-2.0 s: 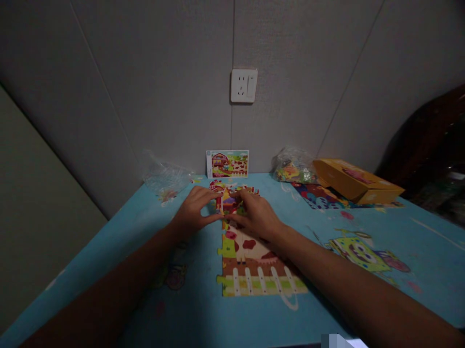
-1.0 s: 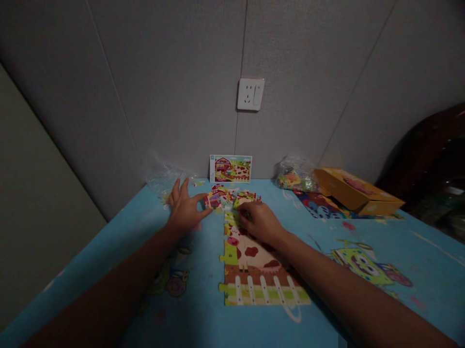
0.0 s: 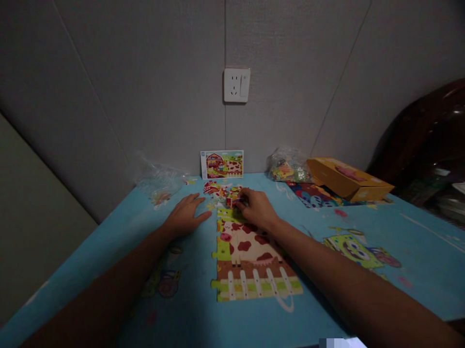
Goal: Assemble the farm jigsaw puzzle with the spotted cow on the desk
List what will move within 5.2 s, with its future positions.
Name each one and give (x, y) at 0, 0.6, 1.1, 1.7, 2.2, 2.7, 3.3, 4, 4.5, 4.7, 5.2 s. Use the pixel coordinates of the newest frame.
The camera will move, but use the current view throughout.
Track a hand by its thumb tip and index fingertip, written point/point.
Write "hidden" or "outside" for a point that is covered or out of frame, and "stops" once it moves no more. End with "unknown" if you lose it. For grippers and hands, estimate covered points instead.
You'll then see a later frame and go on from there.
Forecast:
red barn window puzzle piece: (211, 188) (211, 187) (205, 202) (212, 200) (213, 205) (201, 200) (199, 205) (202, 214) (206, 213) (216, 217) (226, 207)
left hand: (209, 212)/(203, 199) (214, 191)/(211, 188) (211, 204)/(207, 193) (215, 208)/(213, 194) (209, 205)/(215, 197) (194, 199)/(202, 193) (193, 202)/(200, 198) (200, 207)/(205, 204) (204, 206)/(206, 207) (212, 209)/(213, 210) (203, 187)/(200, 186)
right hand: (238, 203)/(237, 200) (237, 202)/(236, 199) (234, 202)/(231, 203) (231, 201)/(231, 203) (229, 203)/(230, 203) (239, 202)/(238, 202) (239, 202)/(237, 199) (233, 206)/(228, 207) (228, 211)/(224, 205) (222, 213)/(221, 210) (234, 204)/(234, 206)

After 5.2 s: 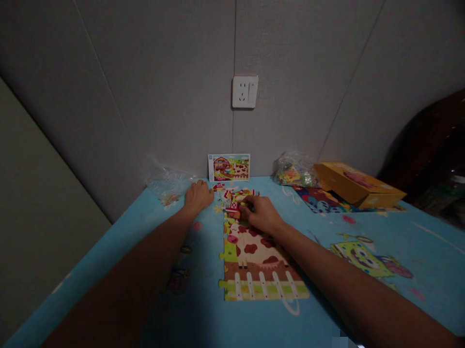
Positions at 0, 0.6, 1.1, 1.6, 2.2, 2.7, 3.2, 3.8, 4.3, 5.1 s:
red barn window puzzle piece: (233, 210) (233, 211) (235, 208) (233, 210) (228, 211) (229, 213) (228, 215) (222, 213) (225, 216) (226, 221)
pale sky and roof puzzle piece: hidden hidden (198, 197) (203, 199) (219, 202) (223, 203) (226, 204) (236, 201) (235, 200) (233, 211)
left hand: (211, 190)/(207, 188) (204, 189)/(205, 189) (198, 199)/(196, 194) (204, 205)/(199, 193) (224, 208)/(217, 220) (229, 216)/(225, 220) (231, 222)/(229, 214) (224, 216)/(220, 212) (228, 217)/(220, 216) (232, 220)/(234, 217)
right hand: (241, 207)/(241, 209) (242, 206)/(242, 209) (243, 205)/(244, 208) (242, 208)/(243, 207) (234, 210)/(236, 211) (235, 207)/(238, 212) (236, 205)/(241, 215) (246, 198)/(249, 206) (245, 194)/(247, 199) (236, 206)/(239, 202)

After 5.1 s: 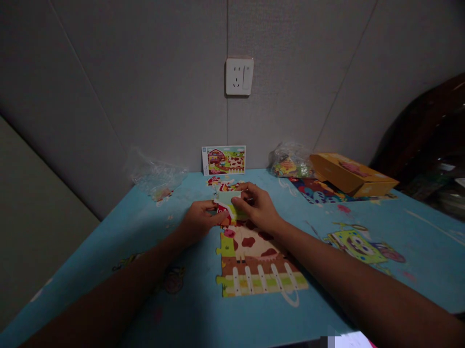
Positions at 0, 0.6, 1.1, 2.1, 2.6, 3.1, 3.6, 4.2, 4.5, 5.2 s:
red barn window puzzle piece: (222, 215) (221, 216) (222, 213) (223, 213) (216, 211) (220, 215) (255, 182) (247, 192) (256, 195) hidden
pale sky and roof puzzle piece: (230, 204) (227, 203) (229, 202) (229, 201) (223, 199) (224, 202) (262, 172) (253, 181) hidden hidden
left hand: (229, 213)/(231, 211) (226, 211)/(225, 215) (228, 215)/(224, 216) (229, 213)/(226, 210) (223, 207)/(223, 206) (224, 210)/(222, 212) (214, 204)/(215, 191) (222, 212)/(219, 184) (244, 261)/(253, 224) (223, 217)/(223, 191)
right hand: (232, 199)/(235, 195) (231, 203)/(233, 195) (232, 201)/(234, 194) (231, 200)/(234, 193) (229, 202)/(232, 205) (227, 209)/(237, 216) (265, 177)/(271, 186) (256, 186)/(256, 192) (268, 191)/(267, 191) (245, 200)/(240, 194)

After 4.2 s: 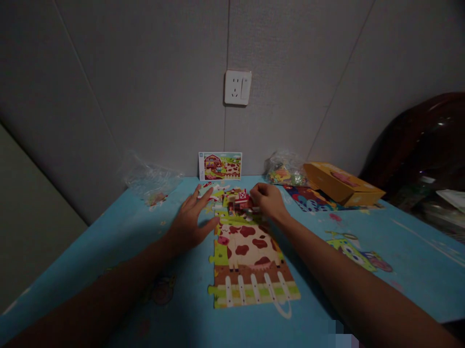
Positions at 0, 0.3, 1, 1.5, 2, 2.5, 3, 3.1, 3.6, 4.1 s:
red and multicolored puzzle piece: (233, 205) (233, 205) (235, 207) (235, 205) (238, 201) (245, 198) (241, 196) (241, 195) (257, 193) (254, 185)
yellow-green puzzle piece with blue back: hidden hidden hidden hidden (227, 193) (226, 196) (227, 186) (227, 186) (244, 187) (238, 187)
left hand: (217, 219)/(214, 190) (237, 269)/(247, 231) (217, 224)/(219, 197) (209, 212)/(204, 197) (218, 194)/(222, 184) (230, 203)/(233, 190) (223, 187)/(225, 183) (222, 186)/(223, 181) (233, 191)/(243, 189) (239, 201)/(243, 192)
right hand: (251, 192)/(251, 199) (263, 198)/(262, 198) (239, 207)/(235, 200) (240, 207)/(238, 206) (240, 204)/(243, 204) (245, 198)/(248, 201) (246, 197)/(247, 201) (246, 196)/(247, 200) (252, 181)/(247, 194) (245, 188)/(250, 193)

